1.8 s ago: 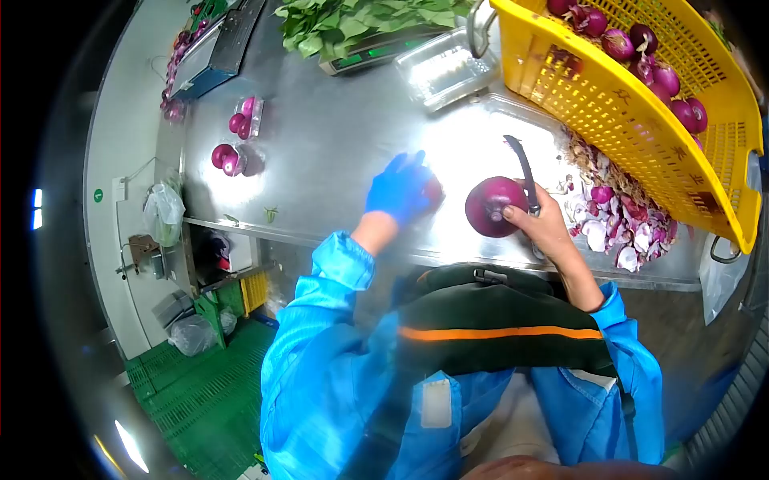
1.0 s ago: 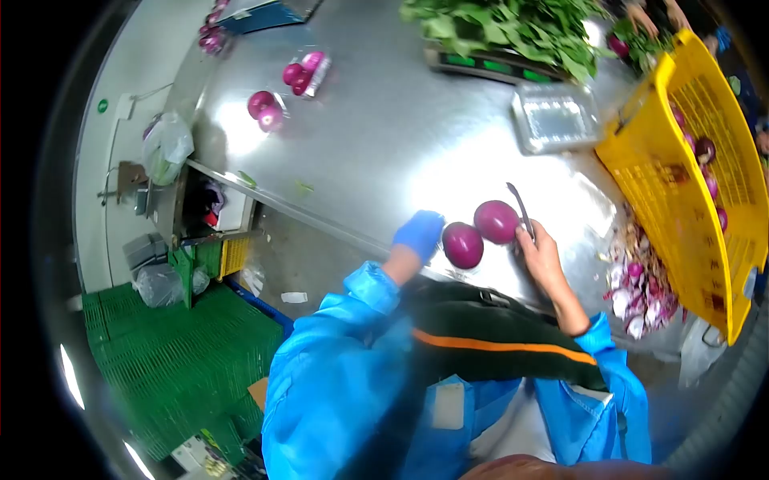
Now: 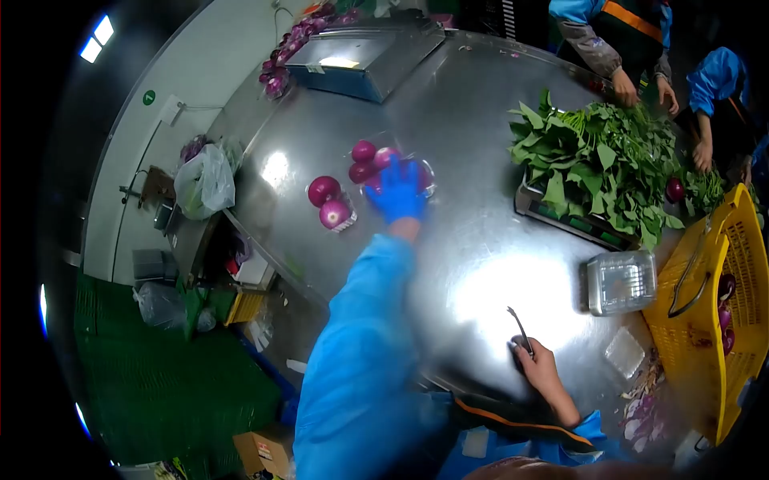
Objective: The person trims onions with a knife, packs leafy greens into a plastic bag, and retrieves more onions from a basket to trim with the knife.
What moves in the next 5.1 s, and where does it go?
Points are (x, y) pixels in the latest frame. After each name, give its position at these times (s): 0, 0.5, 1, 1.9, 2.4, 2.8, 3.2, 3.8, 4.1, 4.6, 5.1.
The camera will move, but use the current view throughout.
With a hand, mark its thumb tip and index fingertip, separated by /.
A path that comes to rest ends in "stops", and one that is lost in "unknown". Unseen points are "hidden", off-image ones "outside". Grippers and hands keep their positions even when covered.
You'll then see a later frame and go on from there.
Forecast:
peeled red onion: (377, 186) (367, 172) stops
peeled red onion: (416, 175) (385, 149) stops
small clear plastic tray: (402, 186) (376, 166) stops
curved paring knife: (524, 336) (555, 339) (621, 398) (643, 414) (648, 416) (652, 418) (695, 422) (666, 429) (664, 421) (662, 426) (663, 439)
red onion with dry stem: (705, 263) (705, 263) (705, 263) (705, 263) (706, 260) (752, 296) (707, 409) (663, 428) stops
small clear plastic tray: (625, 352) (625, 352) (627, 355) (586, 384) stops
left hand: (422, 187)/(409, 161) (441, 163)/(428, 142) (610, 374)/(620, 363) (727, 293)/(742, 285) (699, 272)/(710, 262) (752, 312)/(756, 279) (705, 425)/(719, 385) (666, 438)/(675, 406) (669, 432)/(674, 402) (666, 431)/(668, 403) (680, 419)/(669, 410)
right hand: (518, 348)/(517, 339) (546, 344)/(543, 341) (609, 396)/(599, 396) (642, 417)/(642, 417) (646, 411)/(653, 399) (650, 421)/(652, 417) (688, 430)/(690, 424) (661, 436)/(668, 433) (658, 429)/(668, 423) (660, 430)/(667, 427) (659, 438)/(673, 419)

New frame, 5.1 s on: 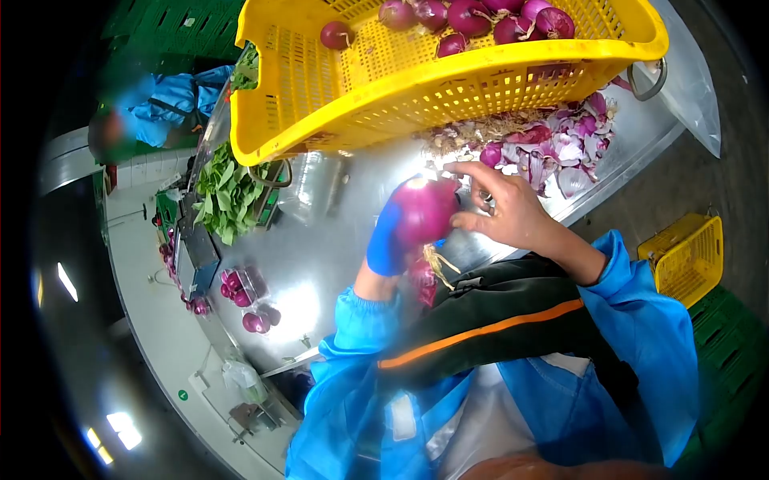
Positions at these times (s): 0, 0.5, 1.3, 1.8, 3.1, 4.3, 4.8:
curved paring knife: (484, 202) (479, 174) (463, 209) (450, 217) (422, 189) (445, 187) (446, 181)
red onion with dry stem: (423, 211) (414, 204) (412, 225) (424, 228) (398, 242) (378, 262) (378, 262)
left hand: (397, 200)/(428, 180) (399, 210)/(415, 177) (420, 240)/(400, 198) (427, 241)/(424, 194) (433, 254)/(375, 208) (337, 33)/(339, 26) (347, 39)/(342, 36)
right hand: (459, 218)/(453, 174) (478, 180)/(470, 204) (458, 223)/(454, 201) (466, 221)/(461, 205) (427, 213)/(422, 192) (446, 195)/(443, 192) (445, 169)/(437, 155)

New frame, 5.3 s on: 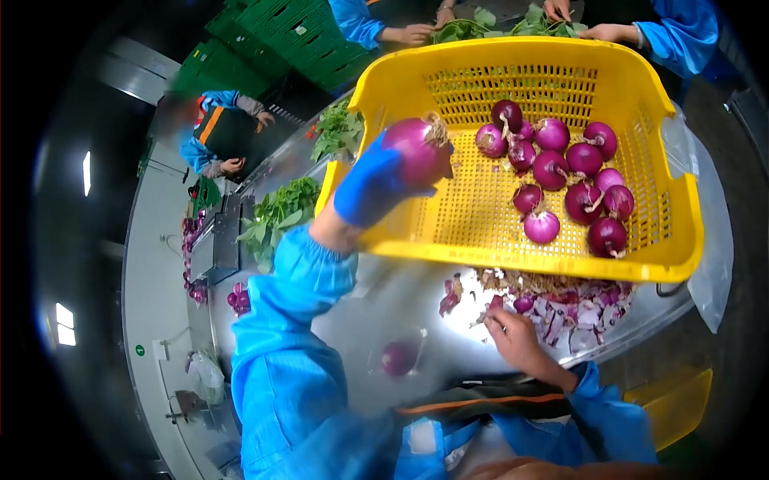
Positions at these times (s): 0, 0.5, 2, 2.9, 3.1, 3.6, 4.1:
curved paring knife: (487, 317) (464, 369) (482, 334) (459, 358) (483, 319) (478, 346) (462, 361)
red onion with root tuft: (417, 151) (438, 334) (445, 337) (443, 343) (440, 345) (453, 341) (445, 360)
left hand: (404, 148)/(433, 130) (406, 339)/(454, 313) (448, 355)/(437, 308) (432, 345)/(452, 316) (414, 333)/(454, 322) (462, 363)/(439, 312) (447, 372)/(446, 332)
right hand: (488, 322)/(487, 320) (485, 350)/(484, 340) (492, 334)/(491, 317) (456, 350)/(466, 321) (486, 316)/(492, 304) (479, 333)/(463, 339) (480, 347)/(473, 335)

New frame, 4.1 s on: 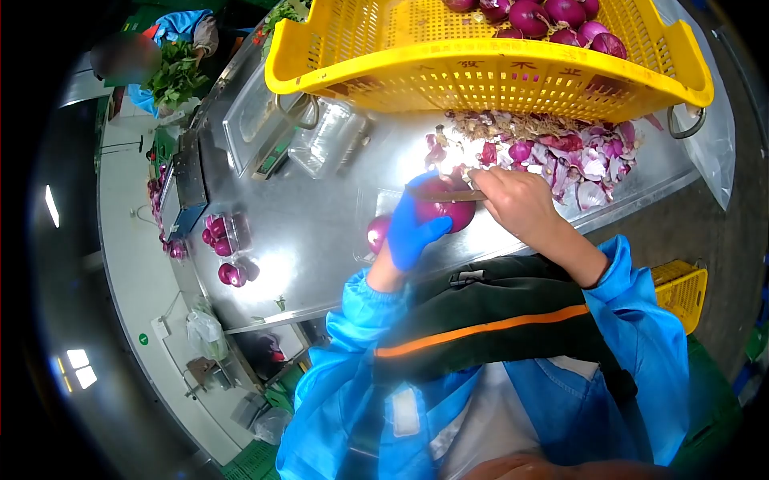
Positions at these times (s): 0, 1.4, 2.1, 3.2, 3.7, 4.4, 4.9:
curved paring knife: (469, 196) (481, 177) (469, 230) (443, 254) stops
red onion with root tuft: (446, 204) (456, 214) (381, 209) (370, 224) stops
left hand: (450, 219)/(439, 176) (470, 235)/(447, 186) (387, 222)/(359, 198) (318, 335)/(310, 325) (308, 376)/(306, 370) (306, 413)/(307, 411) (309, 423)/(309, 420)
right hand: (483, 191)/(473, 174) (477, 200)/(479, 172) (476, 241)/(472, 229) (345, 339)/(362, 330) (303, 367)/(309, 360) (270, 411)/(272, 408) (267, 392)/(269, 390)

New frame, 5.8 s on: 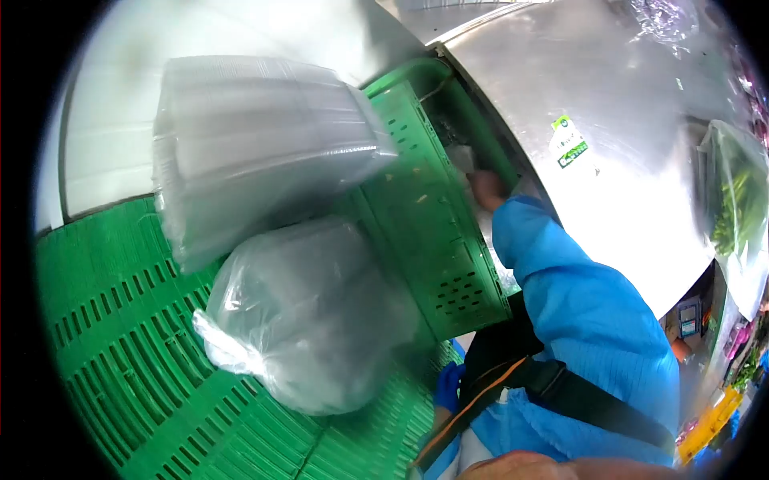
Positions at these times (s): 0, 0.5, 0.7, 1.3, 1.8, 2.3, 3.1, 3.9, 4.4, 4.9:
large clear plastic bag: (466, 168) (471, 172) (493, 200) (536, 320) (580, 361) (686, 377) (665, 410) (693, 400) (696, 412) (705, 394)
left hand: (464, 381)/(458, 366) (456, 372)/(453, 360) (458, 365)/(454, 352) (529, 397)/(551, 381) (632, 423)/(633, 413) (654, 447)/(653, 443) (683, 441)/(679, 439) (704, 416)/(704, 414) (715, 415)/(712, 416) (711, 416)/(708, 413)
right hand: (468, 177)/(474, 181) (481, 202)/(488, 207) (518, 266)/(527, 270) (557, 433)/(559, 434) (632, 394)/(602, 404) (680, 448)/(678, 437) (655, 438)/(657, 427) (695, 435)/(698, 428) (700, 436)/(703, 432) (712, 424)/(711, 417)

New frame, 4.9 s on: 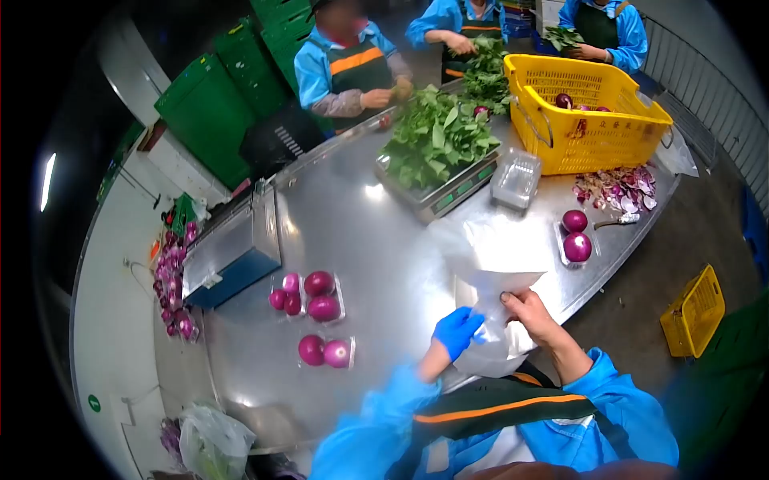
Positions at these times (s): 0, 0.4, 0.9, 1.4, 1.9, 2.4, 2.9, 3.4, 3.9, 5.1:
large clear plastic bag: (481, 294) (495, 265) (503, 252) (500, 251) (493, 276) (473, 279) (498, 257) (476, 275) (483, 279) (468, 236)
left hand: (481, 315)/(481, 317) (491, 295)/(495, 295) (511, 274)/(509, 278) (494, 269)/(496, 267) (450, 287)/(458, 281) (365, 294)/(374, 280) (460, 281)/(451, 254) (386, 298)/(390, 288) (369, 288)/(389, 285) (389, 213)/(400, 227)
right hand: (501, 296)/(494, 293) (505, 270)/(506, 279) (520, 276)/(517, 276) (524, 267)/(523, 268) (520, 253)/(514, 263) (542, 236)/(544, 225) (525, 224)/(516, 206) (547, 237)/(545, 227) (551, 245)/(543, 232) (515, 189)/(511, 196)

